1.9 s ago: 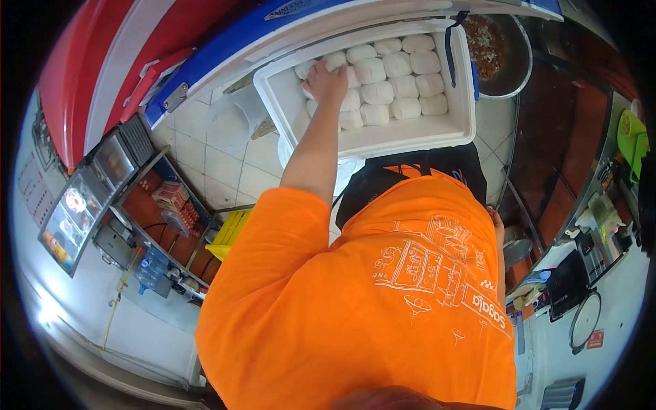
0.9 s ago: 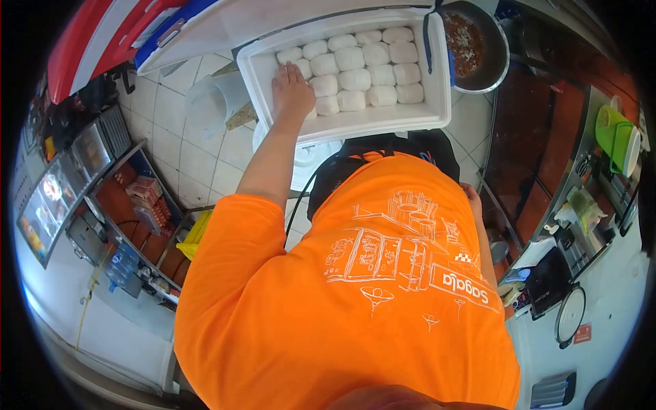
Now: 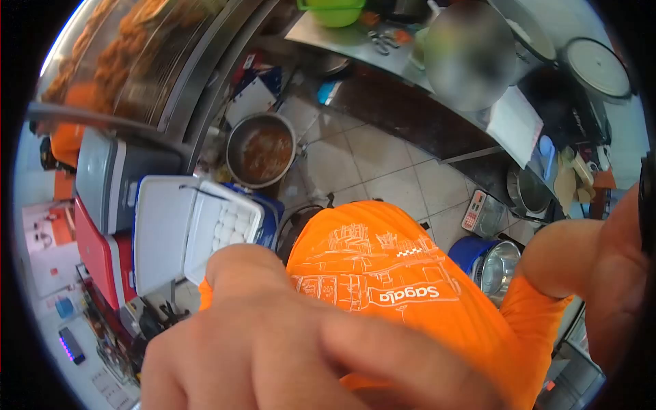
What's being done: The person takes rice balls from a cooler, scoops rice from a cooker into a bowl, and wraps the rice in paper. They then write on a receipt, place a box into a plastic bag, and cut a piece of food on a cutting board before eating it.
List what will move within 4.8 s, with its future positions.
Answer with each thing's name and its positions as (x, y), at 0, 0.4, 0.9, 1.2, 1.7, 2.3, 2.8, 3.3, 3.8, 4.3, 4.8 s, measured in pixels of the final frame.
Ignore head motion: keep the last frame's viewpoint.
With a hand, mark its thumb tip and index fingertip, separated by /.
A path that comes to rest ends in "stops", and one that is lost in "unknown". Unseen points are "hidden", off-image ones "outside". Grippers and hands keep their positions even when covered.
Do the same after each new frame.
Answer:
round metal rice cooker lid: (598, 68) (598, 68) (598, 68) (598, 68) (598, 79) (508, 17) (523, 22) (523, 22) (523, 22) (523, 22) hidden

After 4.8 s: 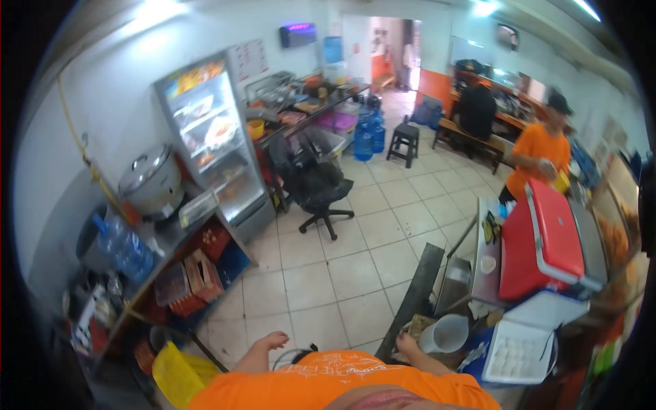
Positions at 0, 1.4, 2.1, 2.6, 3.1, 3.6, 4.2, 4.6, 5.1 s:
left hand: (285, 339)/(284, 338) (374, 195)/(372, 197) (464, 143)/(463, 145) (486, 142)/(484, 143) (507, 155)/(506, 156) (553, 157)/(552, 158) (554, 161)/(552, 162) (553, 158)/(551, 159) (550, 157)/(548, 158)
right hand: (394, 340)/(397, 340) (465, 197)/(462, 201) (473, 217)/(470, 220) (519, 221)/(518, 224) (561, 185)/(561, 188) (539, 202)/(538, 205) (550, 203)/(549, 204) (567, 160)/(567, 162) (569, 173)/(569, 176)

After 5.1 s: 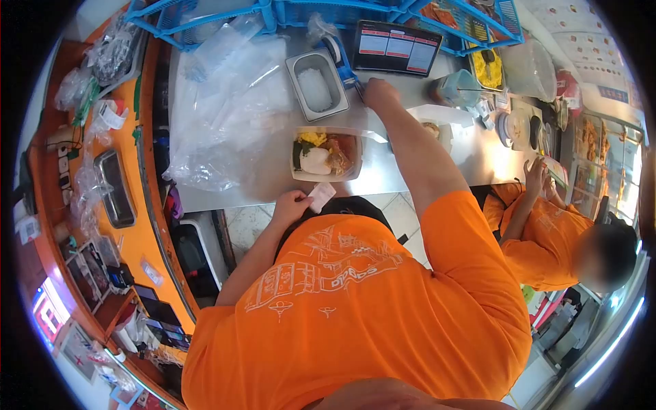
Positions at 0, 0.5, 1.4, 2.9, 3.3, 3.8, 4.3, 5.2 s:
white printed receipt: (322, 196) (323, 225) (449, 262) (291, 189) (284, 172) (288, 175) (286, 175) (284, 170)
slim silver-blue pen: (362, 93) (396, 152) (444, 260) (324, 206) (330, 198) (335, 178) (306, 176) (302, 174)
left hand: (312, 199)/(305, 201) (323, 219)/(318, 211) (446, 258)/(448, 250) (285, 185)/(283, 168) (289, 188)/(284, 164) (288, 184)/(284, 160) (290, 185)/(277, 155) (287, 183)/(279, 154)
right hand: (369, 91)/(371, 90) (406, 115)/(405, 109) (446, 263)/(449, 253) (314, 203)/(320, 199) (317, 187)/(315, 183) (318, 168)/(322, 167) (294, 173)/(296, 169) (291, 173)/(291, 169)

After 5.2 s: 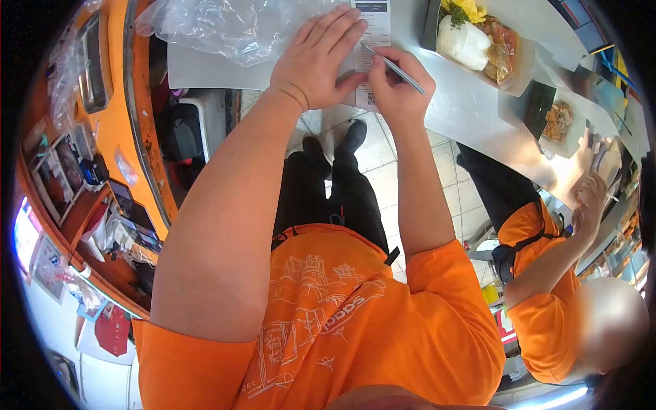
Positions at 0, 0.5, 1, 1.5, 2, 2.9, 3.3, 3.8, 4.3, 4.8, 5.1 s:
white printed receipt: (371, 49) (372, 54) (374, 52) (374, 49) (373, 51) (374, 59) (374, 58) (374, 62) (372, 59) (374, 55) (376, 60)
red takeaway box with rice, egg and chicken: (480, 44) (480, 44) (480, 44) (480, 44) (480, 44) (480, 44) (480, 44) (480, 44) (480, 44) (475, 34) (449, 47)
slim silver-blue pen: (395, 70) (414, 82) (404, 86) (399, 86) (394, 87) (418, 86) (415, 92) (502, 117) (475, 87) stops
right hand: (376, 61)/(380, 54) (383, 69)/(387, 63) (379, 71)/(382, 65) (380, 72)/(385, 68) (380, 75)/(385, 72) (382, 79)/(385, 76) (380, 83)/(383, 81) (497, 123)/(504, 117) (505, 125)/(507, 118) (521, 79)/(525, 70) (486, 107)/(494, 99)

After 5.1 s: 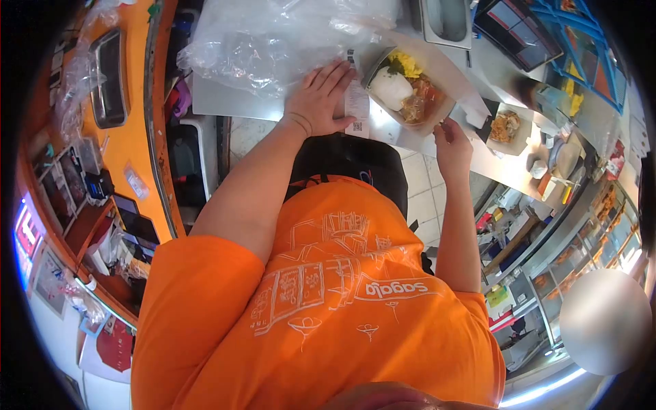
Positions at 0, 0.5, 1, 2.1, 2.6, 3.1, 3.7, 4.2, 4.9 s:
white printed receipt: (358, 96) (361, 97) (379, 109) (387, 118) stops
red takeaway box with rice, egg and chicken: (409, 89) (414, 91) (418, 89) (413, 94) (421, 94) (420, 97) (404, 96) (408, 92) (412, 88)
left hand: (351, 117)/(354, 73) (362, 114)/(361, 69) (374, 112)/(381, 64) (396, 97)/(401, 60) (409, 77)/(392, 55) (398, 82)/(410, 52) (383, 108)/(413, 91) (379, 105)/(410, 93) (397, 114)/(423, 94)
right hand: (438, 126)/(446, 119) (441, 126)/(445, 112) (445, 126)/(449, 114) (425, 119)/(445, 111) (451, 121)/(458, 119) (436, 116)/(463, 109) (411, 123)/(431, 95) (412, 122)/(418, 94) (466, 21)/(460, 26)

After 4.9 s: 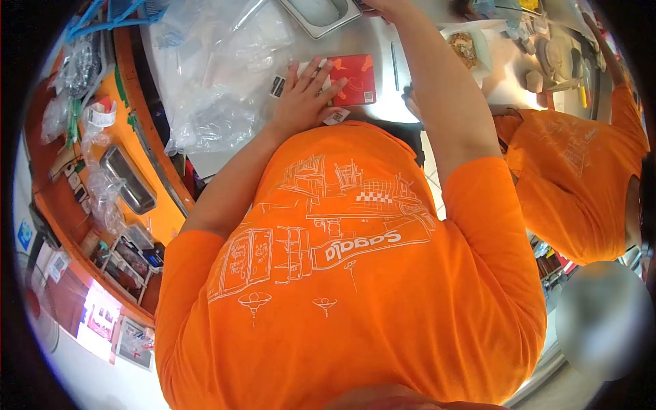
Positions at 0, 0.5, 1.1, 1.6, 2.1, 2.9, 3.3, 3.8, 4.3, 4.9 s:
white printed receipt: (333, 115) (333, 115) (333, 115) (333, 115) (333, 115) (368, 136) (284, 68) (314, 109) (318, 95) (325, 92)
red takeaway box with rice, egg and chicken: (337, 81) (337, 81) (340, 71) (342, 71) (343, 68) (319, 78) (319, 93) stops
left hand: (339, 109)/(348, 81) (337, 109)/(346, 81) (342, 97)/(333, 67) (343, 97)/(334, 67) (342, 99)/(333, 66) (311, 108)/(307, 84) (286, 133)/(274, 121) (324, 128)/(319, 103) (325, 112)/(321, 85) (327, 113)/(326, 84)
right hand: outside (370, 3)/(373, 7) (353, 92)/(355, 101) (355, 94)/(356, 96) (350, 99)/(358, 98) (399, 129)/(398, 122) (322, 88)/(325, 84) (378, 77)/(381, 67) outside (370, 13)/(362, 6)

